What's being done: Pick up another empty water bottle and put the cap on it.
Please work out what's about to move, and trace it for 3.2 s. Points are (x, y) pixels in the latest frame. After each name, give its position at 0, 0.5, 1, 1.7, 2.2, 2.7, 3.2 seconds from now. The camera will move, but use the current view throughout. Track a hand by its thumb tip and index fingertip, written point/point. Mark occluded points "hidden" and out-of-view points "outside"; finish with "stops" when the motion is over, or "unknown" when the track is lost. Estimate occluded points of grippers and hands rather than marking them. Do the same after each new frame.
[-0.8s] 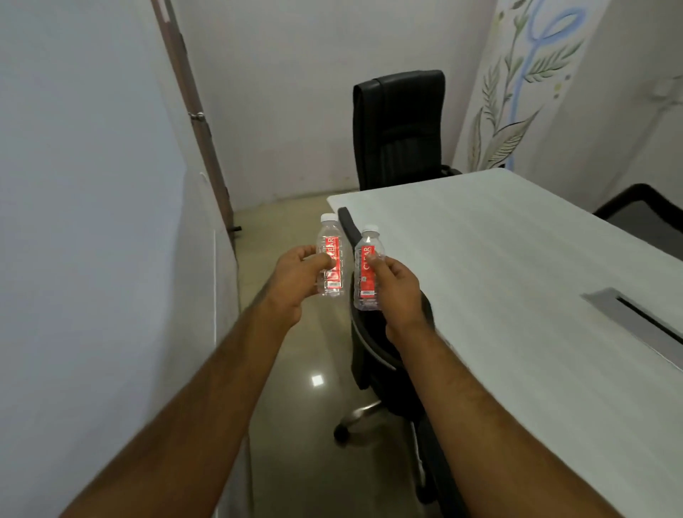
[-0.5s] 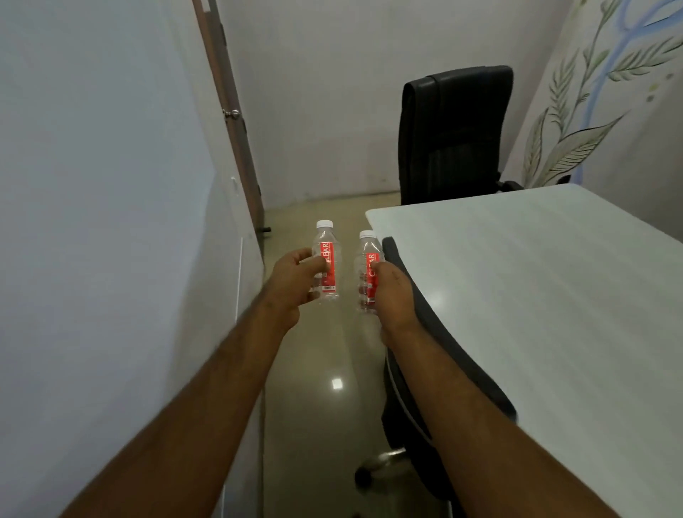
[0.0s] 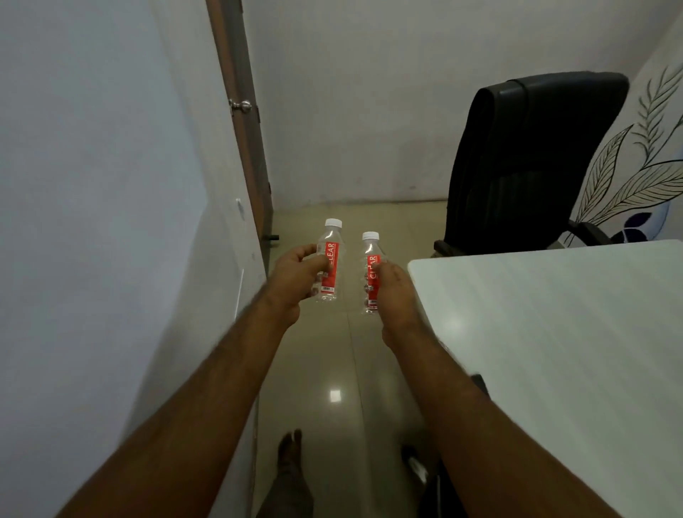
clear plastic bottle with red label and white cap: (330, 261) (340, 158) (381, 114) (446, 90) (508, 97) (542, 114) (540, 162)
clear plastic bottle with red label and white cap: (371, 273) (366, 168) (396, 127) (456, 100) (514, 106) (549, 119) (541, 168)
left hand: (330, 259)/(327, 248) (340, 152)/(340, 150) (380, 117)/(381, 114) (447, 88)/(449, 87) (507, 95)/(508, 97) (543, 112)/(543, 113) (544, 161)/(539, 163)
right hand: (381, 262)/(366, 267) (369, 158)/(364, 161) (398, 121)/(396, 125) (460, 94)/(460, 99) (517, 102)/(517, 107) (552, 117)/(550, 119) (542, 166)/(542, 169)

